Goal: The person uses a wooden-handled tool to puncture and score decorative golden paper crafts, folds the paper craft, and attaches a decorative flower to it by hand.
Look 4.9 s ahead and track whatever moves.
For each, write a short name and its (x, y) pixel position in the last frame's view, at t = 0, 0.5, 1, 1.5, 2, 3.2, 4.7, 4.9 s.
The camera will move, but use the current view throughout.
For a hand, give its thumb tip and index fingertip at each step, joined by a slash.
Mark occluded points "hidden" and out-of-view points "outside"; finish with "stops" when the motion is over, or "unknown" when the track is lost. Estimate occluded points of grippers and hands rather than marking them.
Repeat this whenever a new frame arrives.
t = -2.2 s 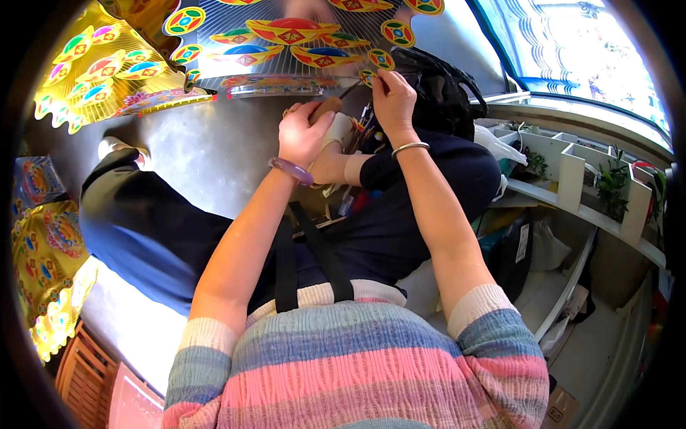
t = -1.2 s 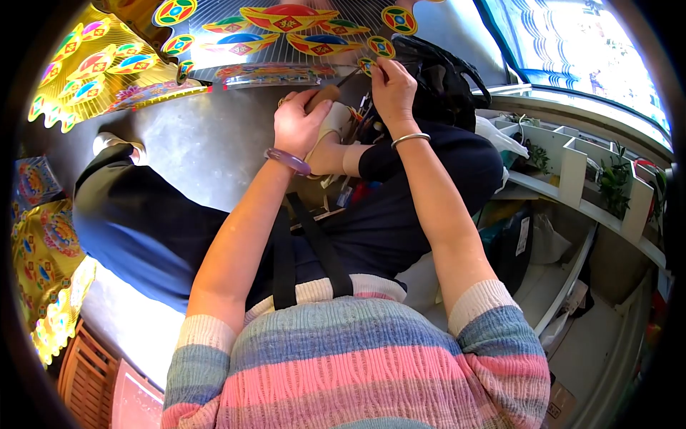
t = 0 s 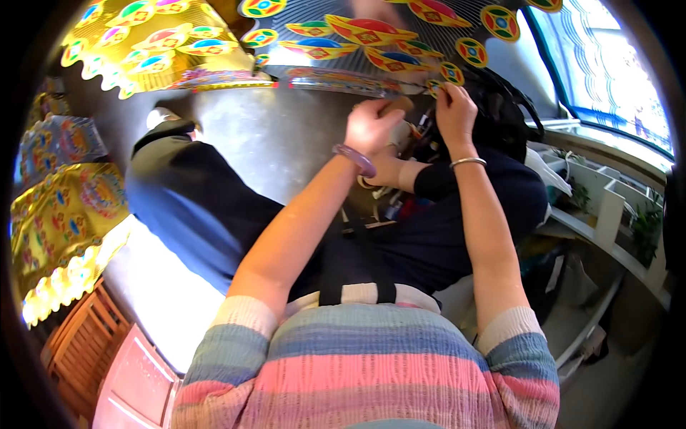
wooden-handled awl: (401, 105) (394, 120) (548, 162) (238, 78) (269, 70) (270, 69) outside outside
gold foil paper craft: (166, 45) (166, 45) (166, 45) (179, 49) (196, 25) (200, 14) (227, 65) (232, 77)
silver foil paper craft: (367, 41) (373, 12) (373, 12) (373, 12) (373, 12) (373, 12) outside outside
left hand: (399, 113)/(393, 105) (394, 136)/(395, 120) (361, 117)/(356, 99) (244, 95)/(245, 88) (243, 79)/(237, 73) (201, 82)/(201, 79) (134, 61)/(135, 66) (148, 79)/(147, 84)
right hand: (440, 89)/(441, 86) (449, 112)/(453, 97) (525, 153)/(531, 133) (242, 89)/(257, 71) (256, 75)/(265, 69) (258, 76)/(265, 73) outside outside

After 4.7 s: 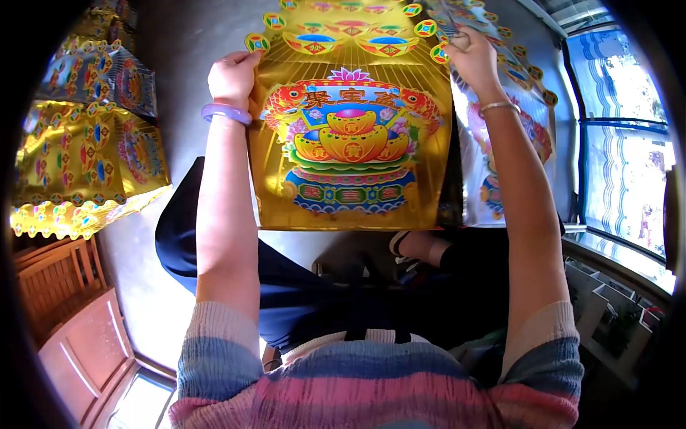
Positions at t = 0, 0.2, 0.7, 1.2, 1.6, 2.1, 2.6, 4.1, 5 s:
wooden-handled awl: (459, 38) (429, 46) (423, 54) (437, 50) (441, 54) (441, 52) (433, 46) (424, 162) (442, 272)
gold foil paper craft: (348, 113) (342, 122) (338, 117) (337, 114) (348, 110) (345, 105) (336, 104) (313, 59) (300, 28)
silver foil paper craft: (509, 123) (489, 115) (484, 111) (486, 112) (492, 115) (492, 112) (493, 109) (521, 112) (521, 112)
left hand: (259, 52)/(253, 56) (257, 76)/(251, 79) (253, 69)/(243, 71) (248, 70)/(243, 66) (373, 171)/(393, 142) (370, 153)/(387, 119) (259, 57)/(256, 66) (245, 113)/(237, 108) (380, 160)/(380, 147)
right hand: (445, 45)/(453, 34) (421, 52)/(427, 39) (418, 58)/(419, 46) (422, 56)/(427, 46) (428, 57)/(435, 50) (425, 55)/(430, 47) (424, 50)/(426, 39) (420, 159)/(427, 156) (437, 277)/(441, 272)

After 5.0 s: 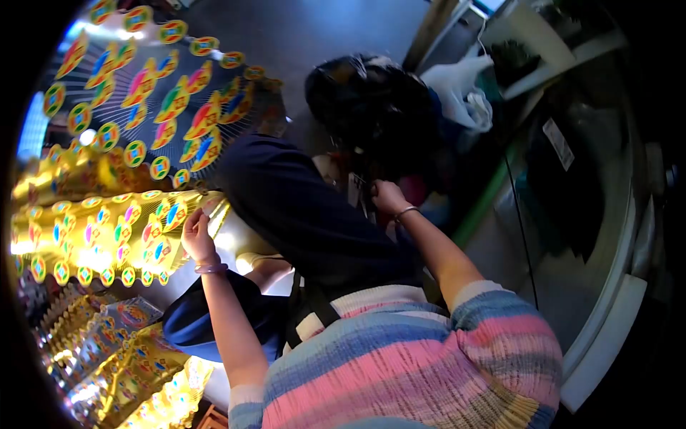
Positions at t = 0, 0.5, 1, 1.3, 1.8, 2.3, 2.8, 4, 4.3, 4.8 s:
gold foil paper craft: (113, 236) (121, 235) (117, 246) (114, 239) (114, 238) (128, 233) (117, 234) (117, 234) (125, 227) (133, 225)
purple and white flower: hidden (446, 166) (446, 166) (446, 166) (446, 166) (459, 162) (441, 81) (279, 155) (258, 167) (242, 181)
left hand: (202, 216)/(198, 210) (211, 197)/(212, 200) (203, 199)/(198, 203) (202, 200)/(194, 205) (198, 194)/(196, 205) (207, 196)/(211, 209) (254, 144)/(242, 117) (222, 205)/(210, 197) (199, 205)/(193, 205) (196, 206)/(193, 202)
right hand: (374, 197)/(374, 189) (398, 188)/(402, 180) (375, 195)/(374, 192) (396, 188)/(397, 187) (451, 167)/(465, 176) (466, 161)/(471, 158) (394, 71)/(401, 45) (246, 182)/(244, 179) (220, 187)/(221, 183) (213, 197)/(210, 193)

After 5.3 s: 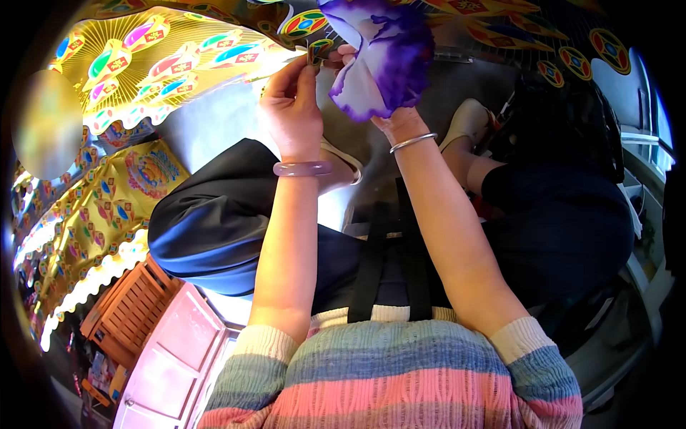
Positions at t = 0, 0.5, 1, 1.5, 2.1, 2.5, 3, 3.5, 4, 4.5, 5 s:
gold foil paper craft: (161, 66) (144, 72) (108, 80) (100, 71) (123, 125) (159, 122) (171, 126) (181, 119) (183, 121) (190, 117) (177, 129)
purple and white flower: (379, 58) (361, 63) (312, 76) (352, 63) (375, 56) (409, 63) (406, 66) (418, 66) stops
left hand: (309, 68)/(306, 59) (286, 76)/(285, 61) (301, 86)/(284, 68) (294, 78)/(295, 65) (299, 71)/(298, 69) (328, 74)/(327, 68) (327, 70)/(327, 64) (334, 67)/(332, 62) (329, 65)/(327, 62) (331, 62)/(331, 59) (330, 70)/(326, 66)
right hand: (358, 59)/(343, 42) (331, 65)/(327, 47) (311, 73)/(321, 38) (354, 54)/(334, 36) (327, 69)/(335, 60) (355, 65)/(358, 65) (351, 67)/(353, 64) (360, 67)/(366, 67) (366, 73)/(368, 62) (369, 75)/(369, 65) (370, 76)/(378, 65)

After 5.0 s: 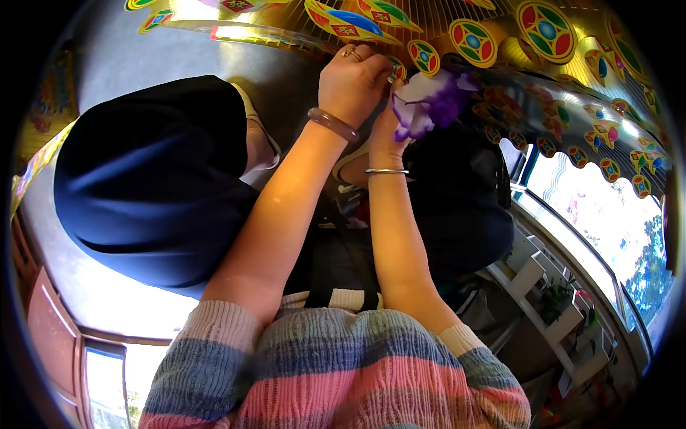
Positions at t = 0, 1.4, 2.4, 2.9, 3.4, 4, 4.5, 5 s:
gold foil paper craft: (348, 19) (351, 27) (351, 31) (352, 30) (351, 27) (351, 28) (356, 31) (332, 26)
purple and white flower: (431, 103) (431, 99) (425, 102) (423, 112) (428, 108) (430, 107) (434, 107) (445, 103)
left hand: (386, 71)/(386, 66) (381, 68)/(380, 62) (385, 67)/(387, 62) (388, 70)/(389, 65) (388, 74)/(391, 68) (393, 78)/(390, 72) (399, 84)/(399, 74) (433, 123)/(434, 78)
right hand: (388, 88)/(396, 83) (384, 86)/(385, 79) (386, 93)/(388, 76) (396, 87)/(406, 74) (392, 83)/(402, 70) (384, 83)/(393, 71) (377, 83)/(389, 72) (398, 86)/(402, 74)

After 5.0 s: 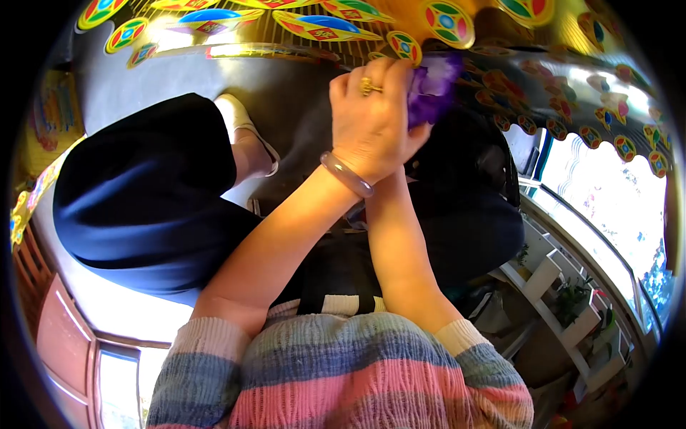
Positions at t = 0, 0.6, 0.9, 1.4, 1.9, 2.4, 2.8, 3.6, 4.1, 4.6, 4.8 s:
gold foil paper craft: (289, 24) (289, 24) (289, 24) outside outside outside outside outside outside outside outside
purple and white flower: (431, 90) (391, 90) (392, 103) (376, 114) (373, 113) (379, 114) (385, 116) (390, 107) (394, 110) (383, 116) (380, 113)
left hand: (415, 112)/(406, 61) (377, 81)/(365, 53) (366, 106)/(388, 97) (393, 91)/(386, 76) (380, 69)/(376, 63) (386, 79)/(371, 64) (388, 81)/(378, 68) (387, 73)/(377, 69) (397, 80)/(383, 73) (385, 83)/(379, 71) (382, 80)/(377, 68)
right hand: (383, 79)/(387, 66) (388, 70)/(390, 56) (389, 76)/(388, 66) (384, 72)/(389, 70) (384, 72)/(393, 76) (388, 76)/(396, 73) (400, 78)/(409, 71) (410, 84)/(416, 81) (409, 88)/(423, 74) (394, 89)/(407, 68) (397, 85)/(391, 72)

